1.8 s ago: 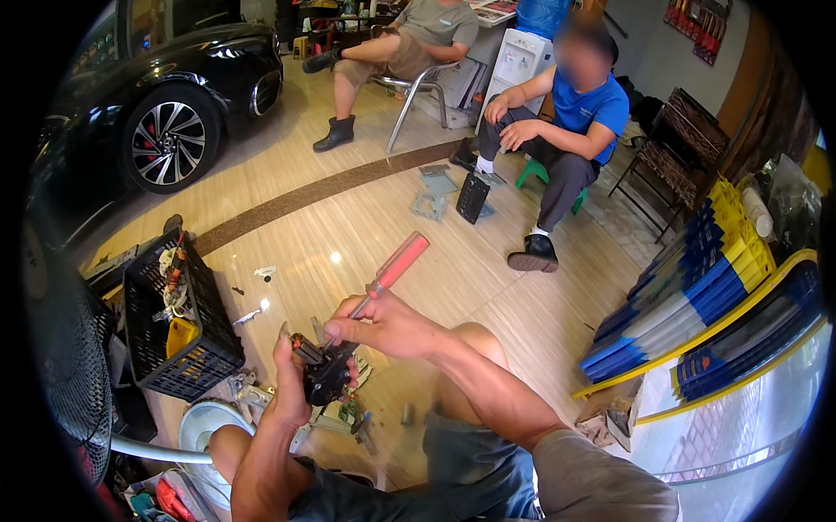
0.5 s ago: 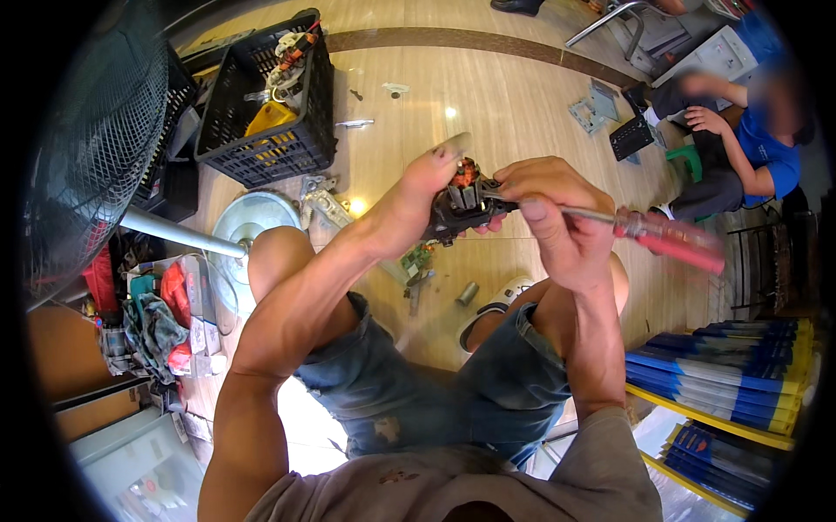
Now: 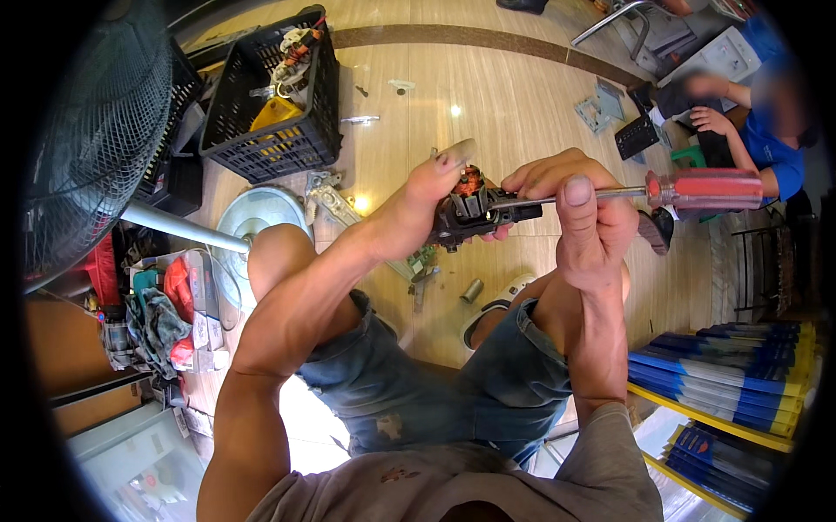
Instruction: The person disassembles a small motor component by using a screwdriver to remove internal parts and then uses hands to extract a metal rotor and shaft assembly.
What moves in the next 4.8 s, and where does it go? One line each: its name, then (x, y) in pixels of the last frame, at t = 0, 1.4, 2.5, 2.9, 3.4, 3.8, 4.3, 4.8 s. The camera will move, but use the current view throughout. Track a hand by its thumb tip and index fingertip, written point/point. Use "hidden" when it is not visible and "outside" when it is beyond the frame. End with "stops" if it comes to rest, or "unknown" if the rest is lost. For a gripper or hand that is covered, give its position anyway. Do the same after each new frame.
red-handled screwdriver: (653, 191) (648, 233) (608, 186) (616, 161) (704, 168) (531, 161) (552, 154) (534, 172)
black geared motor assembly with metal rotor: (473, 211) (475, 207) (485, 213) (490, 211) (488, 203) (489, 164) (470, 171) (460, 164)
left hand: (455, 141)/(504, 210) (481, 139)/(505, 197) (487, 141)/(506, 201) (489, 145)/(513, 202) (486, 138)/(513, 202) (487, 134)/(497, 172) (444, 109)/(489, 168) (449, 125)/(480, 151)
right hand: (572, 183)/(532, 193) (520, 225)/(526, 210) (517, 176)/(517, 204) (543, 155)/(523, 189) (697, 149)/(660, 174) (490, 181)/(495, 144) (507, 165)/(514, 128) (517, 183)/(526, 145)

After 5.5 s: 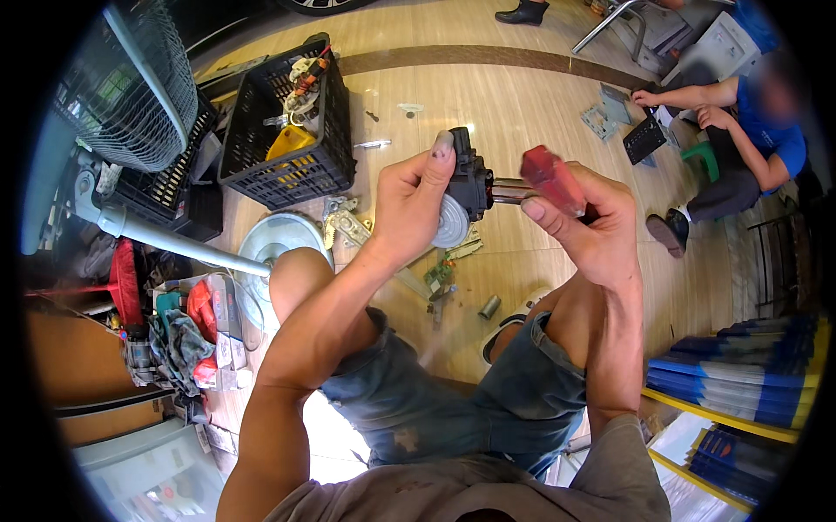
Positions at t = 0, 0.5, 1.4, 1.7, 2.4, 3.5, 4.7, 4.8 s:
red-handled screwdriver: (559, 187) (578, 179) (501, 258) (498, 272) (488, 272) stops
black geared motor assembly with metal rotor: (468, 189) (465, 191) (426, 155) (418, 159) (440, 171) (448, 183) (443, 188) (444, 188)
left hand: (446, 147)/(467, 181) (443, 153)/(464, 179) (419, 118)/(445, 144) (400, 123)/(428, 149) (427, 133)/(446, 161) (430, 146)/(456, 176) (426, 147)/(445, 183) (428, 149)/(444, 186)
right hand: (528, 208)/(530, 177) (519, 195)/(524, 184) (501, 260)/(499, 266) (495, 282)/(493, 288) (543, 103)/(534, 104) (499, 178)/(502, 177) (488, 186)/(490, 182) (487, 183)/(490, 186)

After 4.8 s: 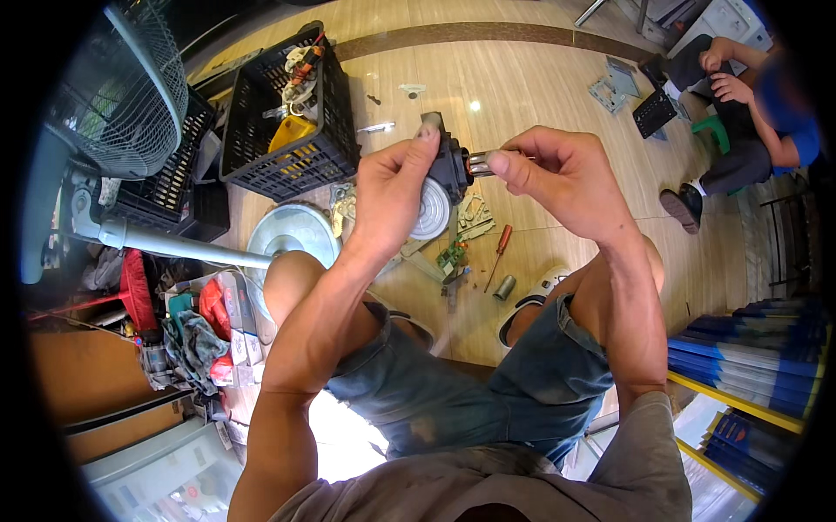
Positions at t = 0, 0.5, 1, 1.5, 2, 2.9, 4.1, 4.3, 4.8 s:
right hand: (494, 162)/(498, 166) (498, 163)/(498, 143) (495, 176)/(500, 163) (498, 149)/(509, 182) (490, 180)/(488, 151) (495, 180)/(495, 146) (494, 160)/(503, 178) (497, 148)/(507, 184) (500, 152)/(503, 160)

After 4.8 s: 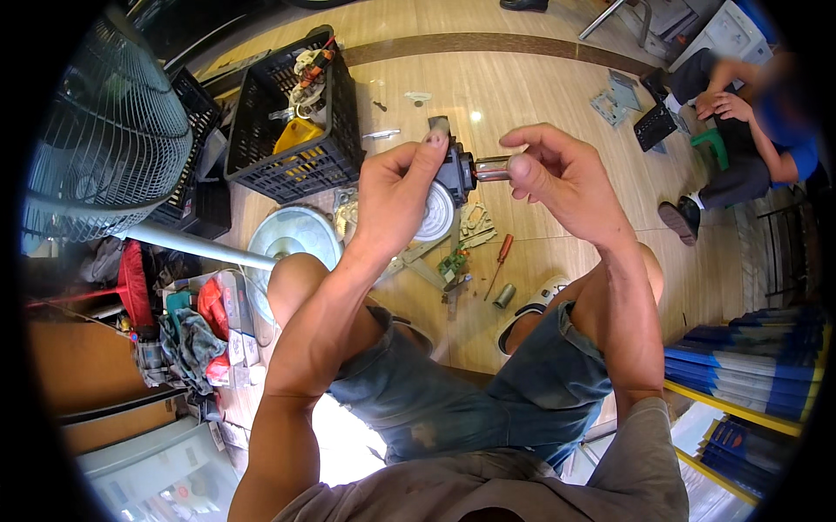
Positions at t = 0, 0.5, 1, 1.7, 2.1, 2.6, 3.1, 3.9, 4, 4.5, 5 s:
right hand: (511, 160)/(511, 169) (514, 190)/(511, 160) (512, 176)/(514, 176) (518, 157)/(516, 177) (515, 185)/(512, 156) (516, 179)/(515, 167) (518, 164)/(518, 182) (511, 177)/(508, 163) (511, 176)/(508, 167) (514, 181)/(508, 155) (514, 182)/(507, 155)

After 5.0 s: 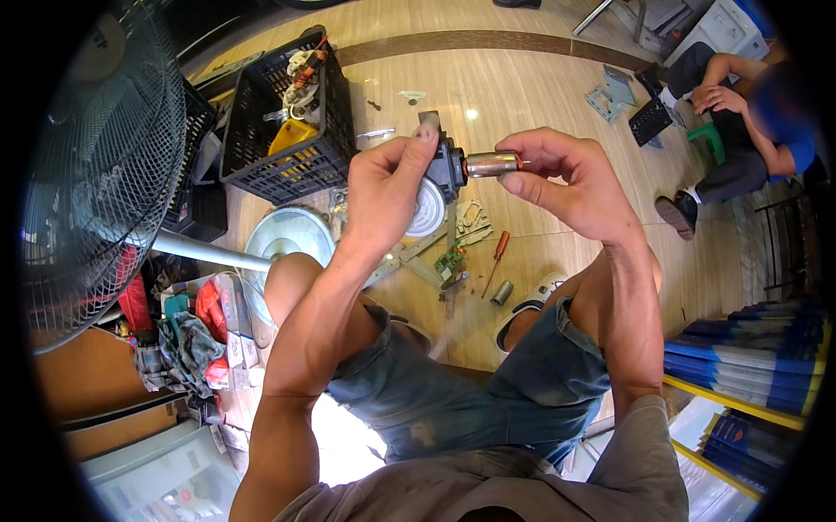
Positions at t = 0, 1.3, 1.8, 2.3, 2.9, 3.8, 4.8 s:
left hand: (425, 134)/(442, 161) (434, 132)/(451, 164) (436, 131)/(452, 163) (437, 135)/(451, 165) (439, 134)/(452, 165) stops
right hand: (508, 179)/(501, 152) (500, 187)/(499, 161) (504, 180)/(500, 153) (503, 191)/(497, 161) (494, 188)/(492, 162) (488, 195)/(486, 160) (484, 187)/(483, 166)

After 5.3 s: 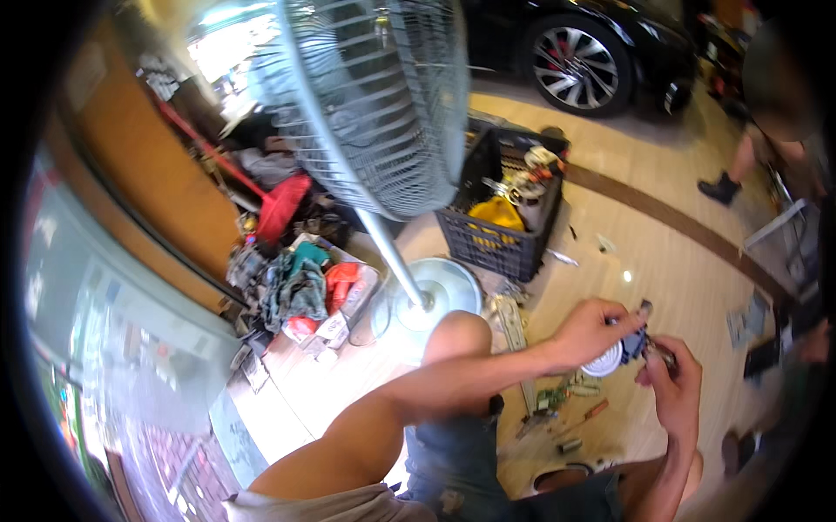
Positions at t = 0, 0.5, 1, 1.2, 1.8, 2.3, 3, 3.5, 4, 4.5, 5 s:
black geared motor assembly with metal rotor: (630, 345) (631, 336) (619, 324) stops
left hand: (634, 316)/(625, 332) (636, 306)/(622, 329) (622, 288)/(618, 321) (619, 290)/(616, 321) (619, 288)/(618, 318) (618, 292)/(616, 321) stops
right hand: (645, 358)/(645, 345) (673, 358)/(674, 347) (668, 354)/(668, 342) (663, 355)/(666, 340) (650, 354)/(670, 312) (653, 350)/(666, 318) (658, 339)/(651, 342) (648, 351)/(652, 333) (643, 354)/(647, 337) (649, 346)/(643, 351) (657, 338)/(642, 359)

